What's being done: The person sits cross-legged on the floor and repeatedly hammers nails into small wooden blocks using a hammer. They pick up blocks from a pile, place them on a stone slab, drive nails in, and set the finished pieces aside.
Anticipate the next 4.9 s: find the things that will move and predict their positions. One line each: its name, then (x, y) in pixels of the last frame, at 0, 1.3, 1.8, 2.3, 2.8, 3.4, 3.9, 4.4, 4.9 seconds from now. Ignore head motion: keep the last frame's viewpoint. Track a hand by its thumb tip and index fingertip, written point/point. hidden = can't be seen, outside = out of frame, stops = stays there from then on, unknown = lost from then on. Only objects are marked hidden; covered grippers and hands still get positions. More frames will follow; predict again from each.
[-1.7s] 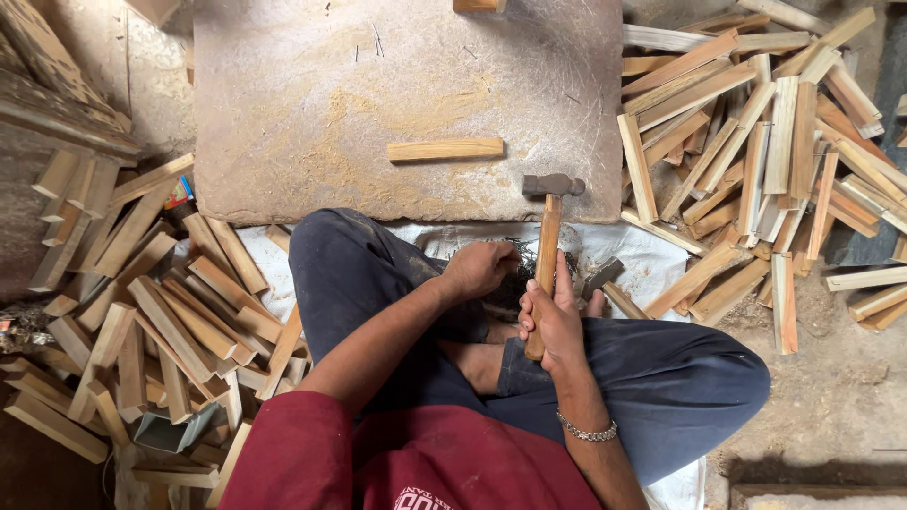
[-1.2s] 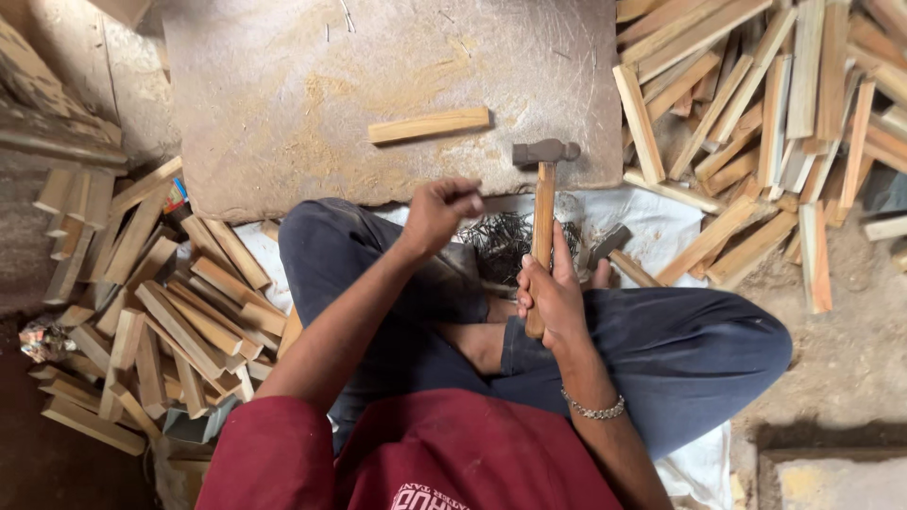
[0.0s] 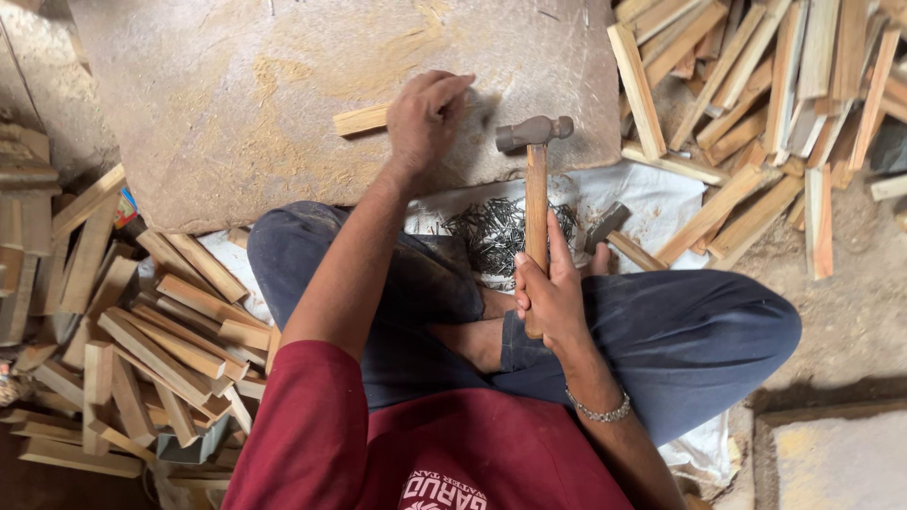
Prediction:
ball-peen hammer with wooden handle: (536, 205) (524, 168) (541, 204) (542, 207) (540, 210) (541, 207) (540, 207) (539, 208) (536, 200)
left hand: (464, 89)/(468, 80) (452, 99)/(432, 36) (469, 50)/(471, 58) (365, 116)/(335, 108) (498, 236)/(494, 229) (487, 200)/(481, 201) (440, 140)/(441, 136) (452, 96)/(457, 85) (462, 95)/(466, 86)
right hand: (520, 258)/(548, 211) (518, 235)/(544, 182) (521, 258)/(552, 209) (522, 259)/(554, 211) (521, 261)/(552, 212) (521, 258)/(553, 209) (521, 260)/(552, 211) (520, 263)/(551, 215) (522, 255)/(554, 200)

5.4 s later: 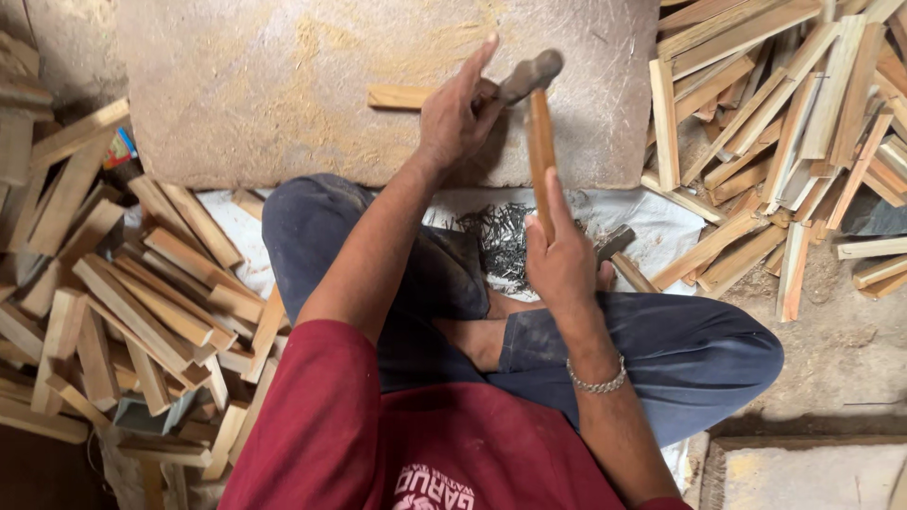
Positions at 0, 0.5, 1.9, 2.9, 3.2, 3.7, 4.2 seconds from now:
ball-peen hammer with wooden handle: (541, 149) (601, 77) (563, 218) (559, 172) (568, 158) (551, 157) (530, 222)
short tan wooden block: (431, 98) (435, 99) (438, 97) (439, 101) (438, 98) (438, 97) (514, 75)
left hand: (503, 105)/(486, 36) (475, 91)/(470, 33) (473, 98)/(475, 57) (463, 105)/(461, 94) (463, 105)/(464, 89) (466, 104)/(465, 87) (496, 103)/(501, 95)
right hand: (526, 218)/(554, 169) (568, 189)/(616, 127) (544, 272)/(574, 227) (543, 244)/(568, 196) (551, 239)/(579, 195) (534, 220)/(564, 173) (508, 261)/(536, 227)

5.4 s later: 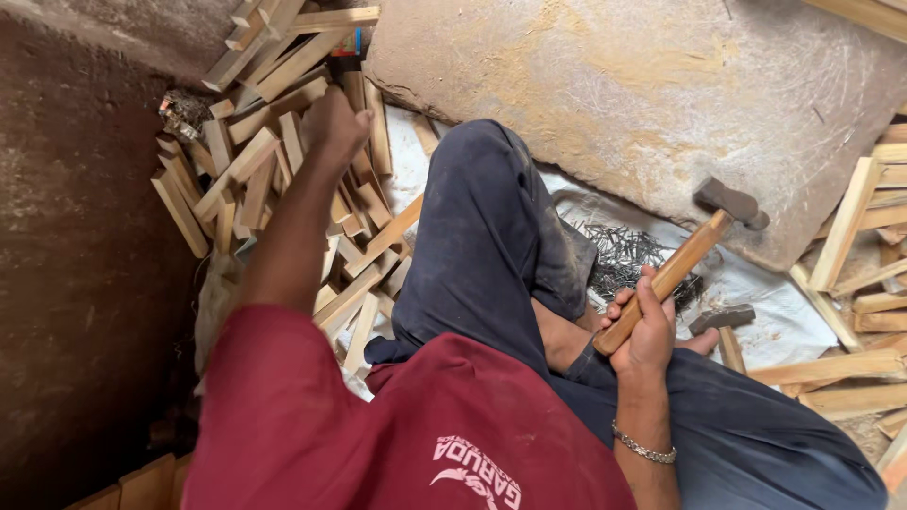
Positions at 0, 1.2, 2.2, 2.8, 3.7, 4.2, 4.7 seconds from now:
short pale wooden block: hidden (652, 81) (624, 110) (624, 110) (624, 110) (614, 110) (613, 109)
left hand: (371, 114)/(343, 120) (664, 88)/(676, 74) (611, 270)/(620, 264) (607, 271)/(615, 265) (638, 150)/(639, 151) (654, 112)/(667, 111) (665, 125)/(675, 118)
right hand: (648, 281)/(646, 269) (645, 286)/(633, 272) (648, 275)/(650, 276) (654, 264)/(662, 258) (648, 284)/(647, 267) (645, 286)/(643, 268) (643, 284)/(687, 263)

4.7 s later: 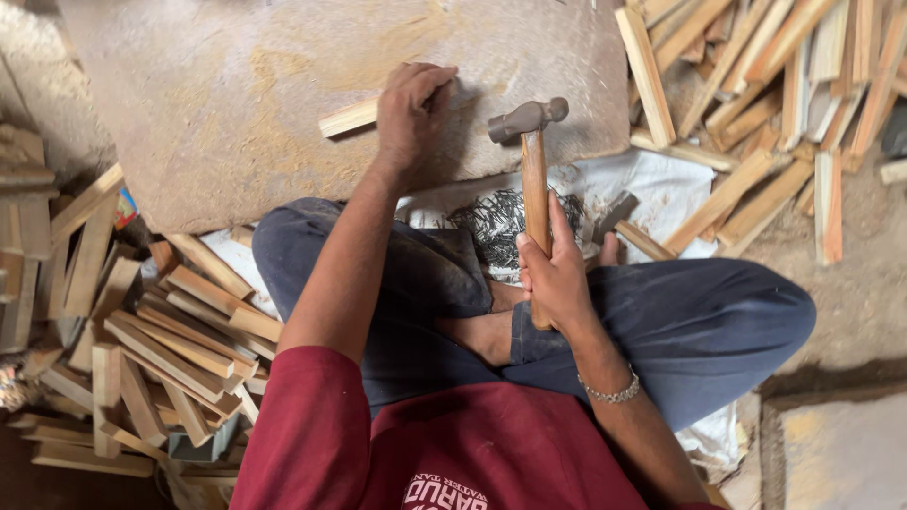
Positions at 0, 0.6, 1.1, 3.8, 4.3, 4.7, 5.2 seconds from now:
ball-peen hammer with wooden handle: (534, 194) (499, 110) (497, 114) hidden hidden (535, 154) (542, 198)
left hand: (449, 81)/(452, 70) (454, 83)/(420, 24) (436, 79)/(410, 14) unknown
right hand: (521, 237)/(548, 189) (497, 189)/(516, 130) (498, 194)/(515, 138) unknown

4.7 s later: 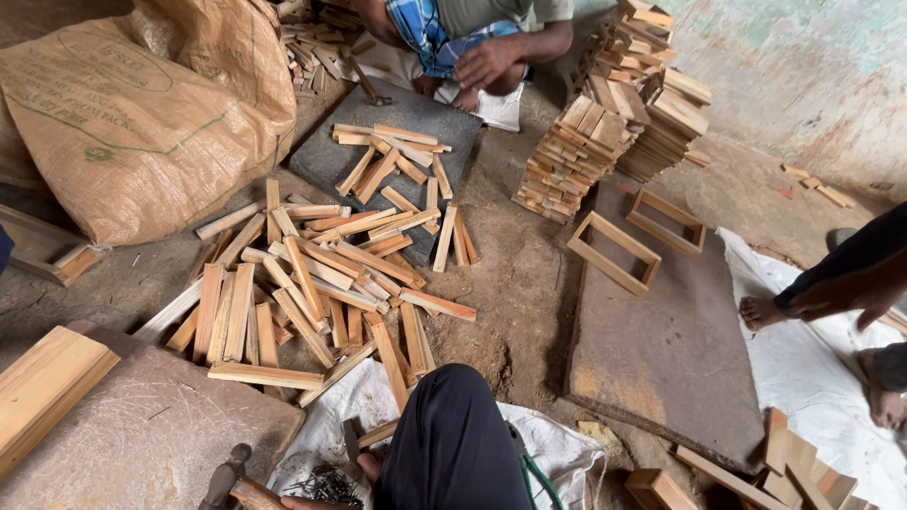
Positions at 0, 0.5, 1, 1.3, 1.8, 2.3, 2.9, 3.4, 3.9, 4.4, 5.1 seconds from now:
ball-peen hammer with wooden handle: (248, 490) (289, 504) (282, 505) (281, 505) outside (117, 507) outside outside outside (285, 507) (285, 502)
right hand: outside/(308, 460) outside/(299, 486) outside/(292, 489) outside/(293, 488) outside outside outside/(270, 498) outside/(294, 508) outside/(312, 492) outside/(290, 484) outside/(295, 483)

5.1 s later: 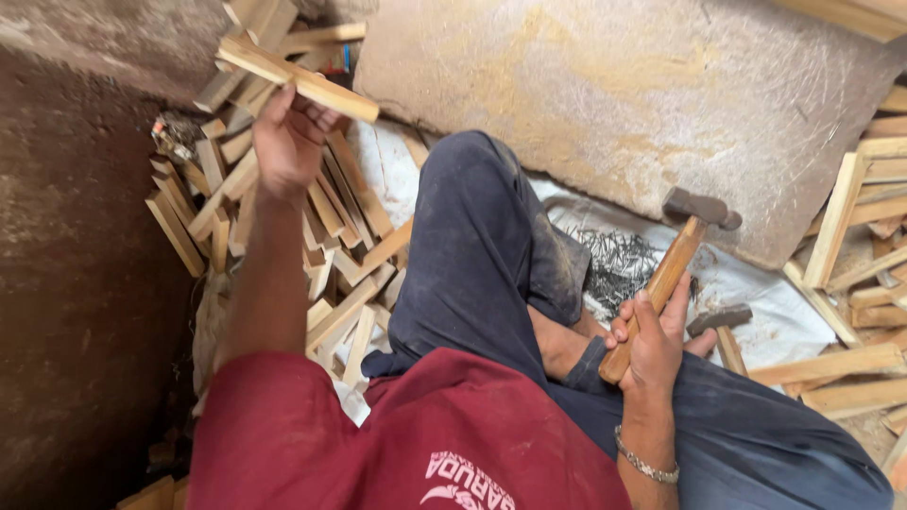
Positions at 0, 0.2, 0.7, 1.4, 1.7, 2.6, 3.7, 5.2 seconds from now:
ball-peen hammer with wooden handle: (672, 266) (667, 272) (661, 279) (655, 273) (652, 271) (693, 200) (711, 207) (666, 263)
short pale yellow wooden block: (298, 79) (360, 52) (622, 121) (599, 116) (599, 116) (599, 116) (587, 120) (601, 118)
left hand: (288, 79)/(308, 66) (354, 55)/(383, 29) (627, 123)/(645, 112) (596, 275)/(601, 265) (604, 274)/(609, 268) (639, 133)/(644, 125) (657, 131)/(671, 84) (669, 125)/(706, 92)
right hand: (643, 295)/(684, 270) (642, 294)/(684, 270) (635, 301)/(673, 278) (622, 296)/(660, 272) (619, 296)/(660, 272) (644, 243)/(706, 211) (657, 266)/(715, 232) (628, 290)/(680, 263)

